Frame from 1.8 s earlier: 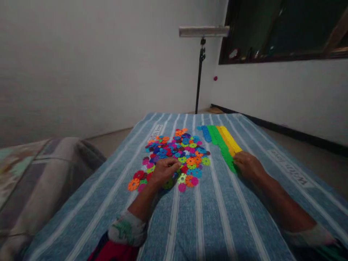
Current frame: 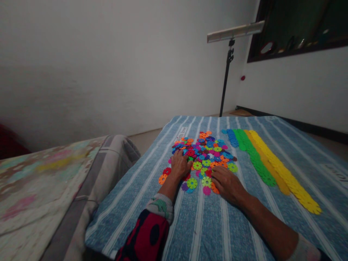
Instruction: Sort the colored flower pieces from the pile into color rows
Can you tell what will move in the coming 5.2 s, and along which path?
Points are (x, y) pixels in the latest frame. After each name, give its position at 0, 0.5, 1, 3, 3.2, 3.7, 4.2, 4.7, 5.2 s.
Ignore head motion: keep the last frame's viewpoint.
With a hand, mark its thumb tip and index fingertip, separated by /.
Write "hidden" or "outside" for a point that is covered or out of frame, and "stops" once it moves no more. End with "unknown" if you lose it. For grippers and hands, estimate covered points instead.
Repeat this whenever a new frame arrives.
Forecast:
green flower piece: hidden (196, 161) (216, 170) hidden hidden hidden hidden hidden hidden
green flower piece: hidden hidden hidden hidden hidden hidden hidden (211, 177) (270, 177)
left hand: (191, 161)/(189, 160) (193, 156)/(194, 160) (209, 165)/(210, 169) unknown
right hand: (213, 178)/(210, 180) (214, 174)/(210, 173) (223, 167)/(221, 172) (211, 189)/(210, 189) (211, 189)/(210, 189) (212, 188)/(211, 190) (212, 186)/(211, 189) (214, 174)/(210, 175) (270, 172)/(274, 181)

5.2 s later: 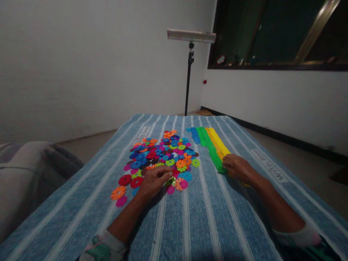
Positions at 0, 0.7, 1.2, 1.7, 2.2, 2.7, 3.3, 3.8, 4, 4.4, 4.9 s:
green flower piece: (223, 170) (213, 166) hidden hidden hidden hidden hidden hidden hidden hidden hidden
green flower piece: hidden hidden hidden hidden hidden hidden (143, 145) (169, 165) (175, 172) (181, 173) (224, 169)
left hand: (172, 174)/(172, 174) (170, 176)/(171, 177) (152, 163)/(154, 162) (155, 172)/(158, 164) unknown
right hand: (223, 165)/(226, 172) (212, 166)/(211, 171) (172, 191)/(170, 191) (174, 191)/(170, 190) (174, 191)/(170, 190) (173, 190)/(168, 189) (171, 189)/(168, 190) (178, 174)/(175, 167) (180, 172)/(177, 170) (187, 169)/(185, 174) (226, 164)/(227, 170)

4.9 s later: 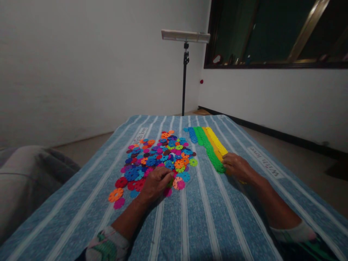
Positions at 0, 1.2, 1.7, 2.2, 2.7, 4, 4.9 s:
left hand: (172, 173)/(172, 181) (176, 180)/(176, 175) (149, 169)/(149, 170) (135, 170)/(140, 168) (135, 170)/(139, 169) (174, 168)/(174, 167) (179, 159)/(179, 156)
right hand: (223, 162)/(224, 169) (187, 176)/(184, 177) (187, 177)/(183, 177) stops

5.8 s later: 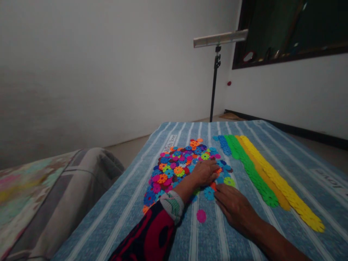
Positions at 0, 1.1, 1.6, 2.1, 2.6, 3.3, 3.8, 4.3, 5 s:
lime green flower piece: (229, 182) (229, 182) (225, 187) (214, 195) (217, 184) (216, 188) (205, 199) stops
left hand: (218, 176)/(219, 174) (198, 192)/(204, 192) (201, 199)/(203, 203) (199, 175)/(201, 176) (198, 154)/(200, 152) (203, 187)/(203, 179) (195, 182)/(193, 178) (202, 186)/(201, 181) (176, 174)/(183, 169)
right hand: (219, 199)/(214, 200) (217, 201)/(210, 200) (224, 187)/(223, 180) (216, 198)/(213, 190) (215, 196)/(212, 187) (216, 198)/(212, 191) (217, 201)/(214, 191) stops

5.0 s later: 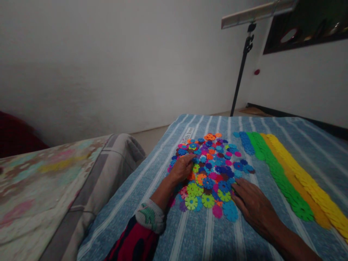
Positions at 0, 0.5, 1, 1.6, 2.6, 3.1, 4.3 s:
lime green flower piece: (224, 194) (224, 194) (224, 194) hidden (238, 189) (226, 187) (226, 187)
right hand: (234, 197)/(231, 188) (234, 197)/(231, 188) (234, 196)/(231, 187) (218, 218)/(211, 198) (231, 172)/(238, 164) (217, 159)/(220, 152) (216, 148)/(218, 150)

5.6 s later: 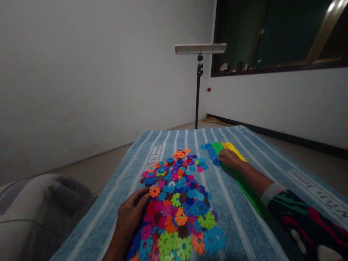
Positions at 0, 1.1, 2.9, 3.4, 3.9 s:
blue flower piece: hidden (200, 195) (219, 164) stops
right hand: (219, 159)/(219, 162) (203, 200)/(203, 198) (220, 160)/(219, 163) (217, 166)/(215, 166) (192, 224)/(195, 224)

